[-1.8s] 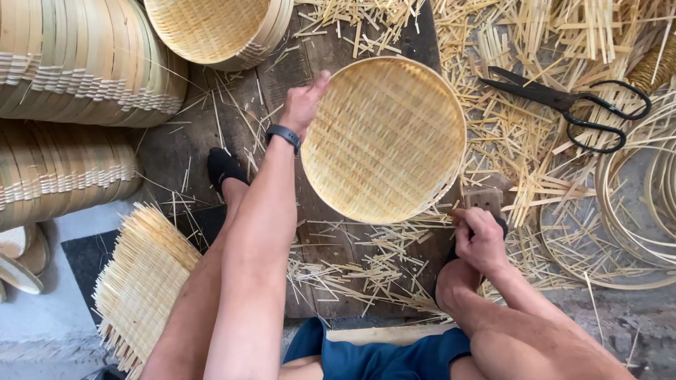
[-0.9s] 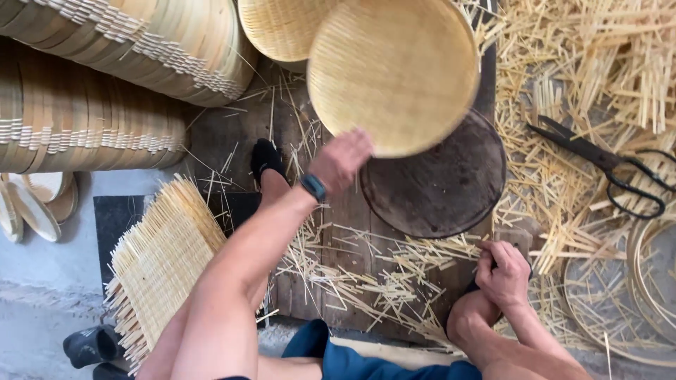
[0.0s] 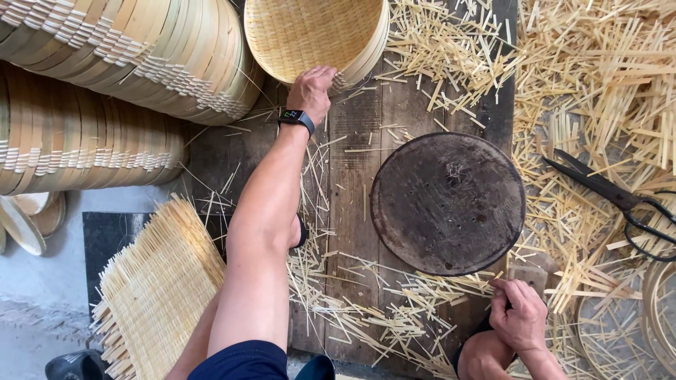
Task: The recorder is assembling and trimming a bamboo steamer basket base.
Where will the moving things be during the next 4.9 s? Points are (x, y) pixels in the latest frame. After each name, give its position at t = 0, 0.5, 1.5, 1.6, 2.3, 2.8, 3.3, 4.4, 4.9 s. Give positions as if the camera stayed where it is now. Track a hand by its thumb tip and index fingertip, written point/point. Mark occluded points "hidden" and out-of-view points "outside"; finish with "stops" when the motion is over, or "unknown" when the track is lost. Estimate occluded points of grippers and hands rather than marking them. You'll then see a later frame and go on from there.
round woven bamboo tray: (314, 25) (328, 63) stops
woven bamboo mat: (158, 290) (158, 290) (378, 228) (468, 189) (467, 190) (460, 183) (465, 179) (470, 216) (470, 216)
left hand: (319, 80)/(335, 67) (238, 235)/(199, 211) (278, 360)/(300, 308) (402, 326)/(427, 294) (382, 188)/(375, 176) (379, 189)/(373, 178) (442, 268)/(475, 213) (520, 258)/(515, 208) (458, 211)/(482, 232)
right hand: (499, 290)/(494, 282) (507, 295)/(500, 288) (532, 267)/(525, 262) (551, 244)/(540, 240) (540, 224)/(541, 213) (535, 222)/(539, 214) (570, 225)/(581, 223) unknown

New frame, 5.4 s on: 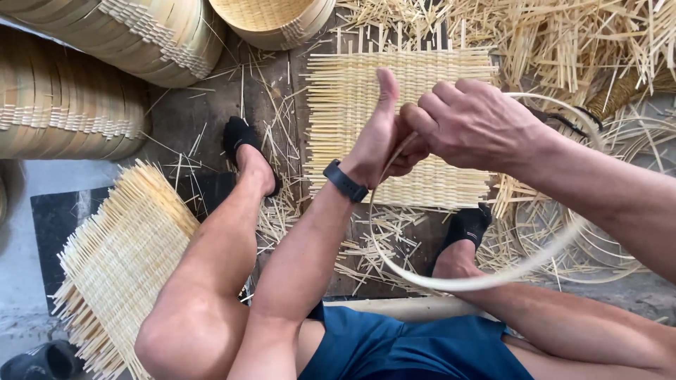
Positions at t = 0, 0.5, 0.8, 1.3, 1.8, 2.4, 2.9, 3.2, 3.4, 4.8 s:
woven bamboo mat: (399, 127) (399, 127) (399, 127) (399, 127) (399, 127) (399, 127) (399, 127) (399, 127) (399, 127) (406, 98)
thin bamboo hoop: (486, 190) (480, 173) (436, 65) (416, 89) (397, 115) (403, 115) (401, 122) (402, 120) (401, 122) (405, 103)
left hand: (377, 75)/(396, 140) (380, 75)/(401, 130) (309, 80)/(339, 82) (309, 92)/(326, 104) (316, 124)/(314, 120) (332, 126)/(328, 123) (332, 132)/(328, 130) (334, 131)/(329, 129) (332, 132)/(327, 129) (402, 44)/(400, 42)
right hand: (417, 132)/(442, 113) (439, 122)/(472, 117) (448, 157)/(452, 141) (531, 57)/(499, 75) (466, 112)/(471, 102) (470, 121)/(475, 115) (466, 123)/(473, 119) (466, 123)/(473, 119) (467, 124)/(473, 119) (415, 61)/(410, 45)

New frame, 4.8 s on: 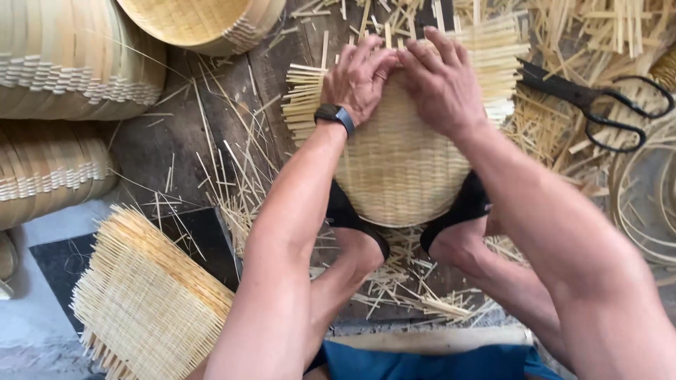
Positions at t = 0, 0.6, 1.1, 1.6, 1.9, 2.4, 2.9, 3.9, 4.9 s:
woven bamboo mat: (401, 137) (402, 134) (396, 139) (395, 137) (395, 137) (394, 147) (404, 146) (392, 158) (391, 148)
round dark wooden mold: hidden hidden hidden hidden hidden hidden (404, 146) (392, 158) (392, 148)
large black scissors: (583, 97) (583, 97) (583, 97) (583, 97) (583, 97) (583, 97) (583, 97) (536, 160) (546, 183)
left hand: (393, 60)/(391, 52) (390, 42)/(371, 72) (344, 68)/(334, 98) (268, 89)/(283, 90) (273, 123)/(278, 130) (301, 128)/(305, 127) (299, 141)/(298, 133) (426, 161)/(404, 66) (406, 191)/(392, 111)
right hand: (412, 79)/(404, 61) (445, 52)/(452, 82) (445, 51)/(447, 89) (575, 75)/(576, 91) (652, 168)/(668, 181) (476, 144)/(476, 155) (519, 117)/(491, 119) (519, 170)/(529, 182) (538, 205)/(566, 210)

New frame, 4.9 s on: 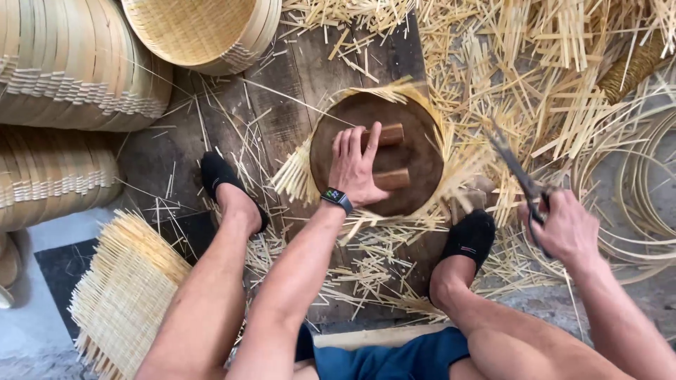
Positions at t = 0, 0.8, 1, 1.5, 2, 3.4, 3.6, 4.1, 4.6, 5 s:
woven bamboo mat: (377, 154) (392, 149) (393, 151) (393, 154) (383, 162) (365, 175) (368, 176) (372, 176) stops
round dark wooden mold: (377, 154) (392, 149) (393, 151) (393, 155) (382, 165) (366, 178) (368, 179) (372, 177) stops
large black scissors: (526, 185) (480, 135) (492, 136) (499, 131) (488, 138) (471, 131) (448, 124) (445, 123) (441, 127) (473, 132)
left hand: (394, 194)/(375, 120) (420, 165)/(367, 118) (418, 171)/(370, 120) (405, 190)/(382, 123) (410, 198)/(364, 136) (404, 218)/(381, 147) (404, 203)/(376, 151) (388, 216)/(389, 162) (375, 213)/(400, 175) (410, 213)/(397, 188)
right hand: (519, 205)/(547, 209) (489, 157)/(531, 151) (502, 143)/(524, 150) (510, 143)/(532, 142) (497, 146)/(522, 149) (499, 148)/(515, 141) (472, 148)/(494, 117) (463, 139)/(489, 118) (456, 137)/(485, 125) (480, 146)/(511, 134)

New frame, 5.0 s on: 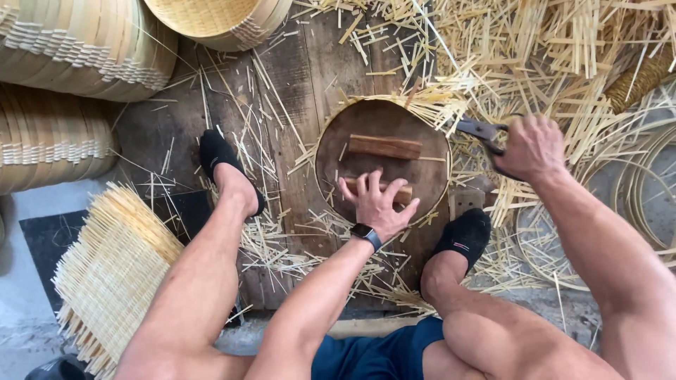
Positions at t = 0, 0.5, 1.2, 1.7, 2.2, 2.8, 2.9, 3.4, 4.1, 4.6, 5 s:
thin bamboo hoop: hidden hidden hidden (386, 168) (388, 169) (379, 171) (379, 172) (386, 176) (391, 180) (391, 180) (383, 181)
round dark wooden mold: (382, 165) (388, 160) (389, 166) (386, 168) (388, 169) (379, 171) (379, 172) (386, 176) (391, 180) (391, 180) (383, 181)
large black scissors: (482, 131) (479, 123) (481, 138) (467, 124) (456, 118) (554, 170) (562, 156) (610, 80) (579, 106) stops
left hand: (411, 204)/(401, 179) (398, 210)/(394, 194) (425, 179)/(377, 136) (412, 198)/(390, 137) (401, 209)/(401, 145) (395, 210)/(402, 153) (394, 210)/(401, 154) (398, 138)/(396, 117) (429, 126)/(418, 124) (342, 134)/(335, 139) (328, 150)/(320, 151)
right hand: (486, 146)/(518, 136) (482, 142)/(515, 132) (478, 130)/(501, 133) (484, 133)/(503, 140) (467, 129)/(487, 124) (546, 174)/(574, 174) (555, 147)/(578, 146) (592, 120)/(631, 124) (450, 178)/(455, 179) (449, 202)/(456, 215) (437, 204)/(444, 215)

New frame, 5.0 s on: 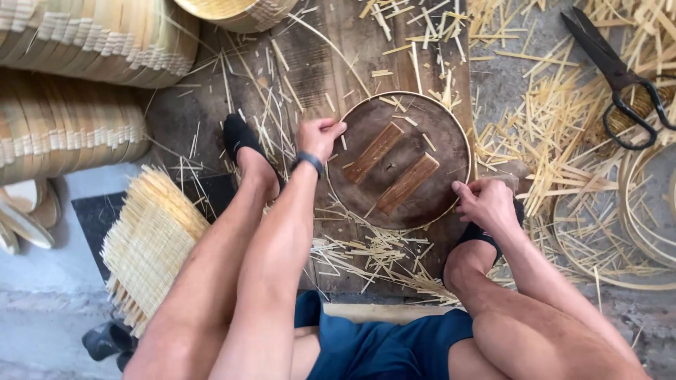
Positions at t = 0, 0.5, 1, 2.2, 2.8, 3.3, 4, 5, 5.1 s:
woven bamboo mat: hidden hidden hidden hidden (314, 83) (389, 101) (357, 2) outside outside
thin bamboo hoop: (397, 161) (406, 146) (410, 125) (434, 99) (314, 83) (389, 101) (357, 2) outside outside
round dark wooden mold: (397, 161) (406, 145) (410, 125) (433, 118) (448, 146) (427, 134) (394, 113) stops
left hand: (341, 131)/(333, 132) (344, 170)/(343, 172) (388, 193)/(387, 193) (403, 132)/(387, 96) (215, 68)/(244, 94) (315, 149)/(325, 145) (322, 101)/(336, 91) (249, 34)/outside (230, 99)/(214, 67)
right hand: (455, 185)/(463, 198) (466, 174)/(470, 175) (455, 172)/(455, 170) (420, 141)/(415, 129) (471, 175)/(456, 170) (465, 191)/(466, 187) (469, 188)/(473, 190) stops

